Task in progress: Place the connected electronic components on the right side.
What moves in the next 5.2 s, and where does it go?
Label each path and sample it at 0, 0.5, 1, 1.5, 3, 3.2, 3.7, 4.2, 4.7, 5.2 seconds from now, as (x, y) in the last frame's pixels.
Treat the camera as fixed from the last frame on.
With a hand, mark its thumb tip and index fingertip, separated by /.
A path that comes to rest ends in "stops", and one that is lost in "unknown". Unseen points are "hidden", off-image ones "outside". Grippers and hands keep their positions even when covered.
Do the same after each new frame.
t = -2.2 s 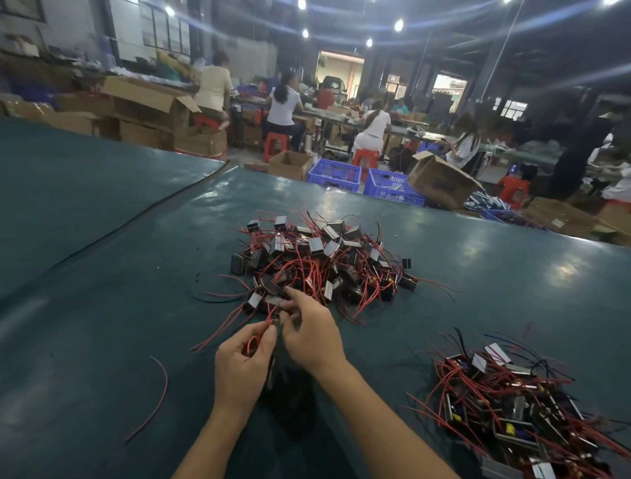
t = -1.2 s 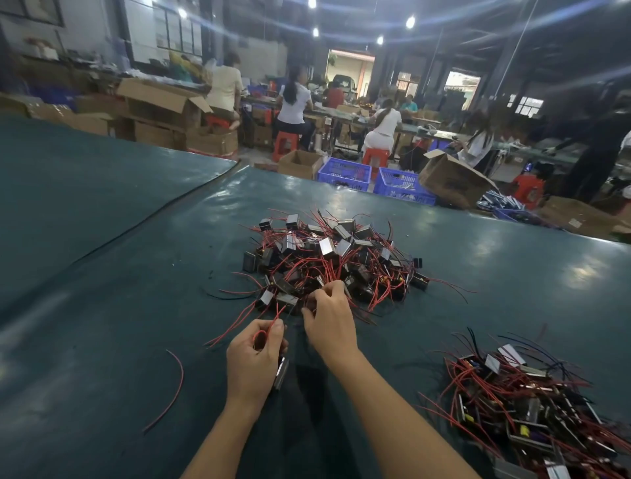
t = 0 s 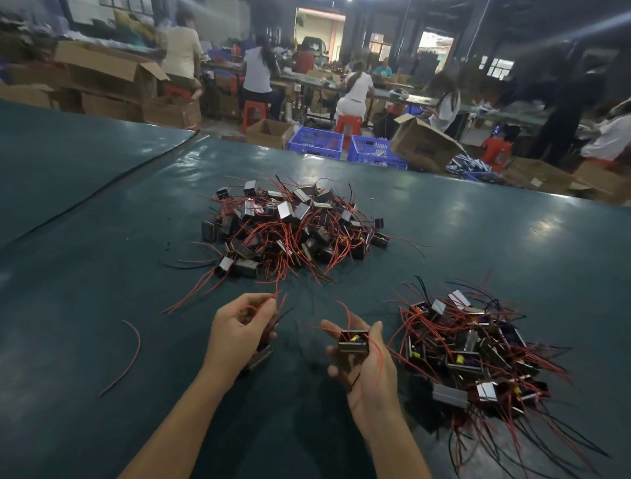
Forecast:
small metal-cased electronic module with red and black wires: (259, 357) (263, 361) (269, 349) (272, 352) (262, 348) (262, 348) (258, 346) (255, 345) (252, 343) (263, 331)
small metal-cased electronic module with red and black wires: (353, 343) (352, 337) (349, 346) (352, 362) (362, 347) (364, 346) stops
left hand: (271, 303)/(278, 303) (280, 318)/(277, 321) (275, 312)/(273, 313) (277, 312)/(276, 308) (250, 305)/(242, 286) (260, 298)/(250, 282) (286, 331)/(288, 311) (261, 311)/(236, 288) (255, 316)/(252, 307) (287, 321)/(282, 323)
right hand: (375, 320)/(344, 313) (340, 336)/(353, 316) (369, 364)/(347, 330) (338, 342)/(339, 345) (316, 353)/(310, 344) (320, 349)/(316, 347) (326, 346)/(324, 348) (325, 346)/(323, 349) (325, 347)/(322, 351) (327, 339)/(324, 351)

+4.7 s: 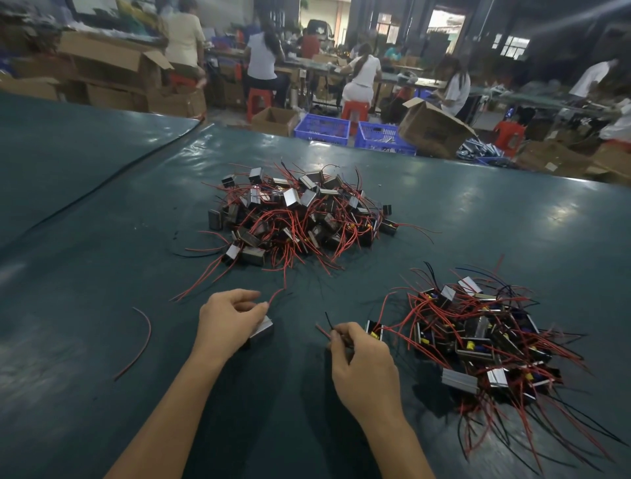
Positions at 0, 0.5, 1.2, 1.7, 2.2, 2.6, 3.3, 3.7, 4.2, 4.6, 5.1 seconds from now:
small metal-cased electronic module with red and black wires: (260, 329) (271, 317) (289, 334) (306, 349) hidden hidden hidden hidden hidden hidden hidden
small metal-cased electronic module with red and black wires: (374, 331) (372, 327) (356, 341) (360, 341) (358, 346) (361, 343) (357, 346) (354, 349) (335, 340) stops
left hand: (263, 303)/(260, 293) (295, 307)/(290, 309) (329, 323)/(329, 311) (325, 326)/(331, 315) (326, 318)/(337, 303) (328, 317)/(344, 308) (331, 320)/(336, 330) (335, 325)/(344, 335) (330, 322)/(334, 326) stops
right hand: (333, 332)/(330, 336) (335, 324)/(332, 336) (333, 320)/(325, 329) (337, 319)/(332, 317) (333, 322)/(330, 314) (336, 319)/(336, 314) (335, 329)/(330, 324) (337, 338)/(334, 338) (336, 325)/(335, 330) (337, 324)/(339, 332) (340, 318)/(339, 322)

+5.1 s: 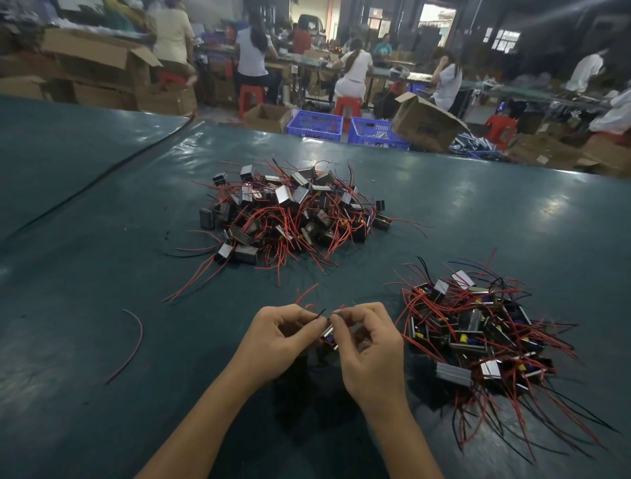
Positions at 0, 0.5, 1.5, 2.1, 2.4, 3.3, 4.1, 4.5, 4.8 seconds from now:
small metal-cased electronic module with red and black wires: (330, 337) (328, 337) (332, 340) (333, 341) (333, 341) (322, 337) (321, 338) (318, 336) (312, 342)
left hand: (329, 320)/(330, 326) (319, 322)/(331, 318) (321, 326)/(327, 325) (326, 330)/(333, 330) (323, 328)/(328, 329) (315, 322)/(320, 323) (314, 337)/(319, 339) (302, 315)/(306, 317) (307, 320)/(310, 322)
right hand: (334, 315)/(333, 318) (331, 319)/(328, 316) (336, 322)/(333, 331) (338, 320)/(339, 346) (336, 314)/(338, 329) (328, 326)/(327, 335) (322, 334)/(322, 356) (330, 321)/(322, 329) (319, 324)/(317, 314)

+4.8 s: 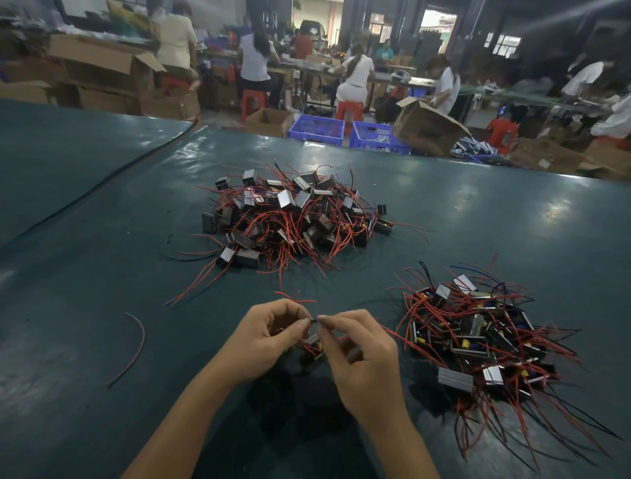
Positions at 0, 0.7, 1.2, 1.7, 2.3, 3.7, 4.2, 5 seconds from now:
small metal-cased electronic module with red and black wires: (313, 346) (316, 346) (317, 346) (315, 347) (314, 347) (316, 342) (314, 341) (335, 339)
left hand: (308, 324)/(312, 326) (314, 329)/(317, 331) (317, 330)/(320, 330) (310, 329)/(313, 332) (311, 340)/(311, 350) (315, 333)/(319, 337) (275, 332)/(292, 307) (283, 316)/(280, 327)
right hand: (320, 328)/(318, 318) (321, 328)/(320, 342) (324, 328)/(323, 347) (321, 337)/(319, 340) (312, 346)/(313, 337) (320, 332)/(322, 340) (311, 353)/(315, 345) (346, 329)/(351, 305)

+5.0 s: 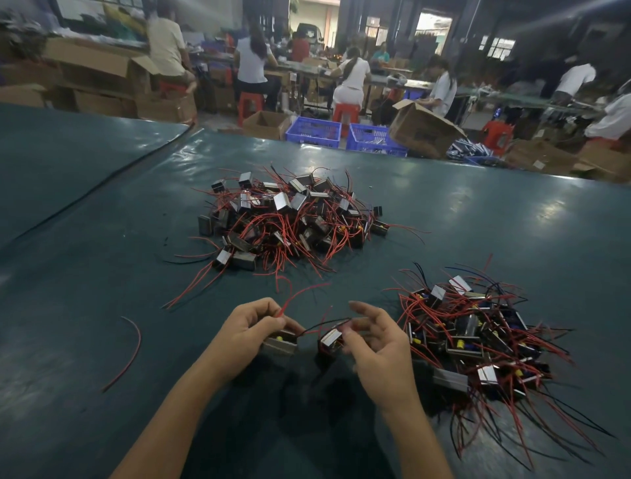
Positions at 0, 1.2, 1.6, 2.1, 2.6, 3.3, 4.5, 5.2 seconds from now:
small metal-cased electronic module with red and black wires: (280, 342) (268, 373) (268, 375) (273, 377) (276, 385) (274, 384) (275, 373) (271, 380)
small metal-cased electronic module with red and black wires: (331, 341) (329, 352) (327, 357) (329, 354) (332, 368) (332, 370) (320, 368) (318, 374)
left hand: (279, 318)/(277, 330) (305, 337)/(308, 350) (302, 335)/(303, 342) (306, 316)/(311, 320) (316, 329)/(317, 333) (315, 336)/(321, 338) (319, 336)/(317, 340) (318, 350)/(322, 349)
right hand: (343, 330)/(347, 306) (317, 350)/(307, 327) (315, 341)/(310, 327) (335, 317)/(325, 308) (324, 327)/(322, 325) (319, 329)/(317, 331) (323, 332)/(317, 330) (316, 335)/(316, 346)

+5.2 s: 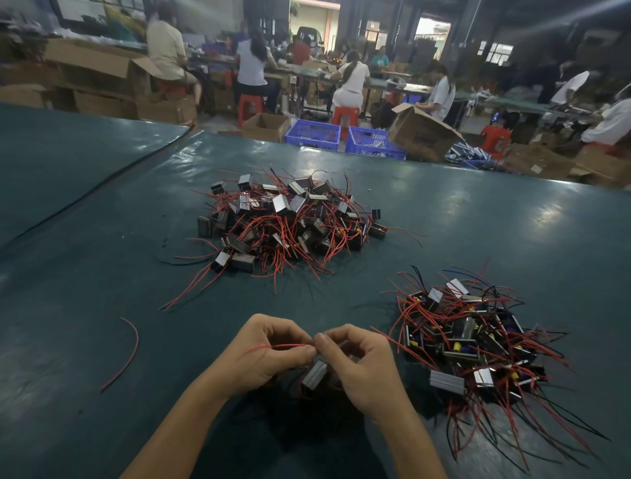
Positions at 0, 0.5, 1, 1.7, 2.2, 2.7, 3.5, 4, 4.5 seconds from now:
left hand: (316, 352)/(320, 351) (316, 350)/(317, 351) (311, 346)/(309, 349) (309, 348)/(305, 350) (312, 352)/(306, 353) (313, 355)/(314, 356) (316, 354)/(313, 354) (314, 351)/(311, 351) (306, 347)/(306, 348)
right hand: (314, 337)/(314, 348) (317, 335)/(320, 352) (316, 343)/(313, 340) (311, 343)/(313, 342) (311, 343)/(316, 354) (316, 345)/(325, 371) (314, 342)/(317, 361) (314, 337)/(316, 349) (312, 339)/(309, 337)

